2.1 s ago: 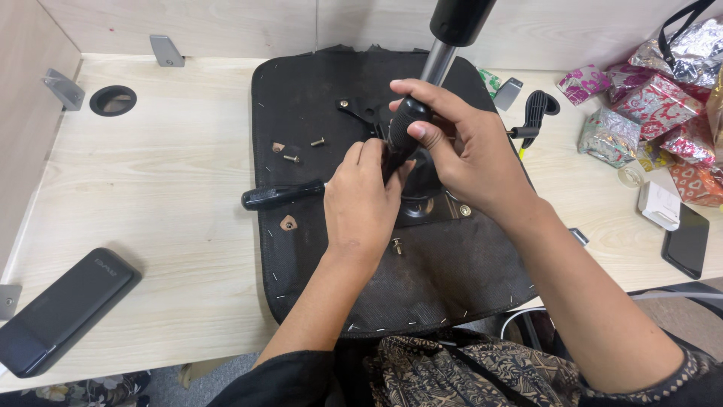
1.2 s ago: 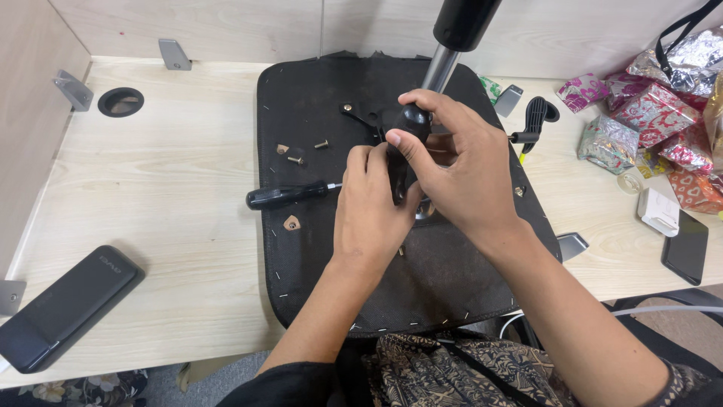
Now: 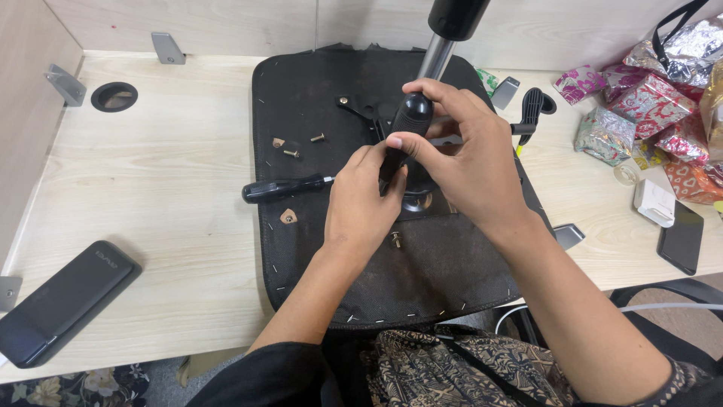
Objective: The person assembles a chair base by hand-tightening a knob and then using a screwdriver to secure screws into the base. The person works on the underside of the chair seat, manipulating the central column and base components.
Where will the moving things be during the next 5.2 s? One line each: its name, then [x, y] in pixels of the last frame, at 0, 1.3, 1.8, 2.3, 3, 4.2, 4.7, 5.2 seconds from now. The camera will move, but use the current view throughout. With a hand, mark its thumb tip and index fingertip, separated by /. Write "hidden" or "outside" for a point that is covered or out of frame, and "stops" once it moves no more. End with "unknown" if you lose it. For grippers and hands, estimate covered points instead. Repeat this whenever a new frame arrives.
long black-handled screwdriver: [402, 138] [395, 147] [397, 145] [398, 147] [402, 148] [391, 159] [389, 167] [387, 168]
left hand: [405, 171]/[395, 147] [401, 171]/[390, 157] [404, 171]/[391, 157] [405, 170]/[391, 156] [405, 174]/[392, 157] [403, 173]/[377, 160] [400, 180]/[378, 164] [396, 183]/[374, 165]
right hand: [390, 139]/[404, 87] [403, 152]/[407, 96] [405, 152]/[409, 96] [406, 152]/[413, 98] [404, 153]/[419, 107] [399, 168]/[398, 113] [388, 175]/[387, 121] [391, 178]/[379, 122]

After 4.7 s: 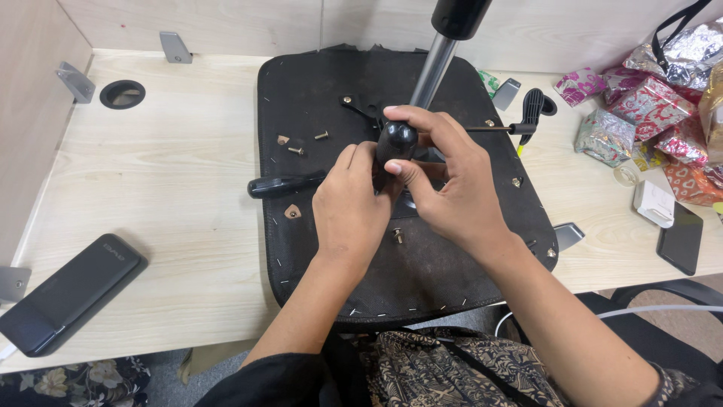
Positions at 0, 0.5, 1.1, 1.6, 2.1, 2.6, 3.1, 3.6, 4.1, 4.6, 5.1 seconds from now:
long black-handled screwdriver: [389, 158] [388, 154] [400, 147] [406, 136] [416, 121] [410, 132] [479, 118] [510, 201] [539, 245] [523, 208] [493, 188]
shorter black-handled screwdriver: [305, 182] [305, 182] [305, 182] [305, 182] [305, 182] [305, 182] [305, 182] [305, 182] [311, 182] [314, 186] [316, 152]
left hand: [400, 173]/[378, 156] [396, 175]/[375, 157] [402, 183]/[387, 154] [397, 179]/[389, 154] [408, 174]/[395, 155] [398, 182]/[400, 153] [344, 191]/[335, 181] [322, 235]/[286, 210] [303, 206]/[271, 172] [308, 208]/[285, 188] [312, 171]/[282, 150]
right hand: [388, 165]/[387, 112] [391, 168]/[379, 114] [389, 165]/[405, 115] [382, 158]/[418, 116] [417, 158]/[406, 102] [381, 171]/[412, 130] [507, 120]/[552, 99] [618, 220]/[597, 215] [613, 279]/[592, 279] [574, 232]/[557, 234] [493, 196]/[513, 203]

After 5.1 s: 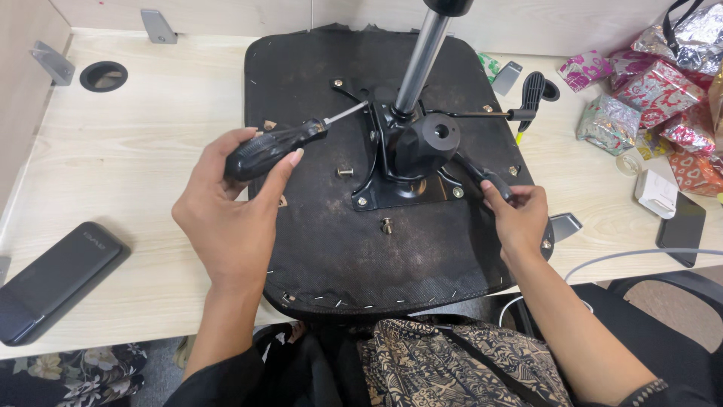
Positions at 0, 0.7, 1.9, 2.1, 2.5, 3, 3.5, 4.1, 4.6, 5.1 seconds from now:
shorter black-handled screwdriver: [296, 137] [322, 172] [383, 130] [384, 129] [384, 127] [386, 127] [399, 127] [405, 128] [379, 111] [381, 107]
left hand: [291, 156]/[259, 134] [329, 168]/[294, 139] [409, 141]/[393, 78] [409, 138]/[393, 76] [407, 136]/[388, 75] [405, 135]/[385, 86] [420, 134]/[395, 94] [421, 140]/[408, 91] [398, 123]/[373, 82] [398, 126]/[376, 96]
right hand: [488, 184]/[508, 191] [526, 184]/[514, 176] [375, 196]/[369, 189] [374, 197]/[370, 191] [372, 199]/[368, 192] [367, 195]/[371, 194] [373, 193]/[382, 202] [369, 196]/[369, 193] [361, 195]/[364, 191] [361, 162]/[394, 93]

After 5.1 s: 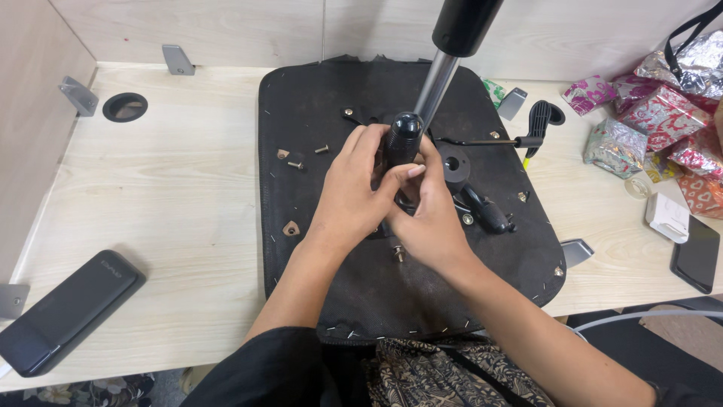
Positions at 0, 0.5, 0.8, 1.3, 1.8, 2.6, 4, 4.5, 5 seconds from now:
shorter black-handled screwdriver: [400, 153] [399, 151] [402, 149] [396, 144] [403, 141] [403, 154] [385, 163] [396, 156] [401, 164]
left hand: [414, 166]/[393, 137] [417, 167]/[393, 137] [423, 173]/[393, 133] [422, 140]/[421, 108] [424, 142]/[415, 123] [433, 163]/[401, 136] [406, 170]/[417, 124] [415, 165]/[396, 139] [434, 180]/[422, 142]
right hand: [377, 198]/[410, 133] [357, 191]/[380, 160] [362, 174]/[379, 162] [362, 170]/[370, 160] [367, 171]/[370, 163] [368, 159]/[372, 151] [357, 190]/[361, 169] [364, 178]/[370, 168] [368, 175]/[376, 171]

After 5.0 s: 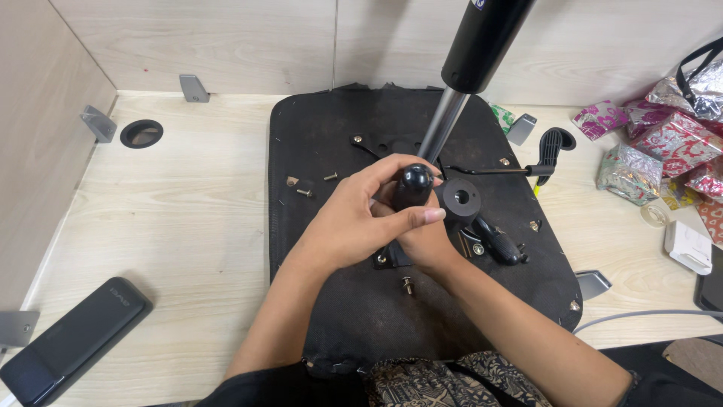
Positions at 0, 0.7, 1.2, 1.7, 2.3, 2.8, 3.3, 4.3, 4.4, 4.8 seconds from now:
shorter black-handled screwdriver: [410, 197] [404, 189] [411, 194] [396, 185] [397, 183] [398, 188] [409, 193] [409, 185] [412, 183] [418, 190]
left hand: [444, 217]/[431, 177] [438, 196]/[396, 175] [426, 207]/[423, 166] [429, 188]/[391, 168] [406, 187]/[408, 162] [416, 196]/[389, 171] [423, 205]/[414, 162] [434, 185]/[397, 164] [441, 187]/[403, 167] [435, 207]/[430, 154]
right hand: [376, 205]/[384, 201] [367, 210]/[382, 202] [383, 223]/[385, 202] [366, 206]/[378, 206] [370, 210]/[368, 205] [407, 223]/[393, 209] [400, 224]/[400, 207] [406, 202]/[417, 215] [405, 215]/[417, 214] [399, 225]/[397, 205]

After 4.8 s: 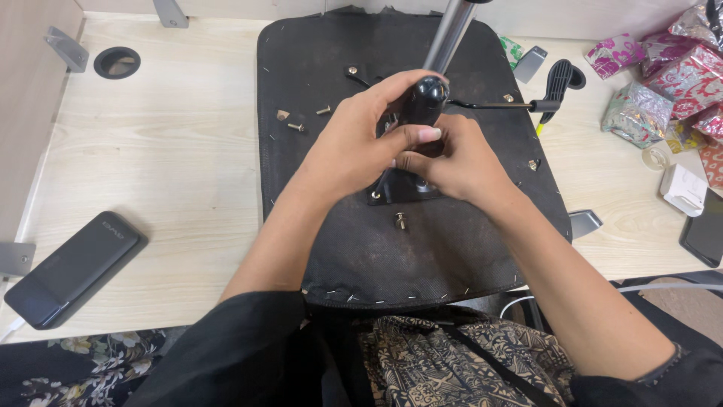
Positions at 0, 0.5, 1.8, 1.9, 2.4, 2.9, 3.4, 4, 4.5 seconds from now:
shorter black-handled screwdriver: [417, 118] [422, 119] [430, 126] [428, 126] [425, 123] [416, 121] [405, 115] stops
left hand: [435, 134]/[432, 74] [449, 138]/[427, 82] [438, 143]/[433, 103] [444, 146]/[442, 90] [431, 141]/[429, 90] [425, 140]/[412, 93] [428, 124]/[392, 91] [420, 132]/[410, 75] [426, 125]/[397, 91]
right hand: [395, 158]/[394, 137] [411, 161]/[401, 138] [409, 159]/[417, 148] [407, 161]/[415, 149] [403, 164]/[398, 137] [399, 157]/[398, 137] [402, 144]/[415, 134] [401, 156]/[406, 148] [407, 155]/[397, 137]

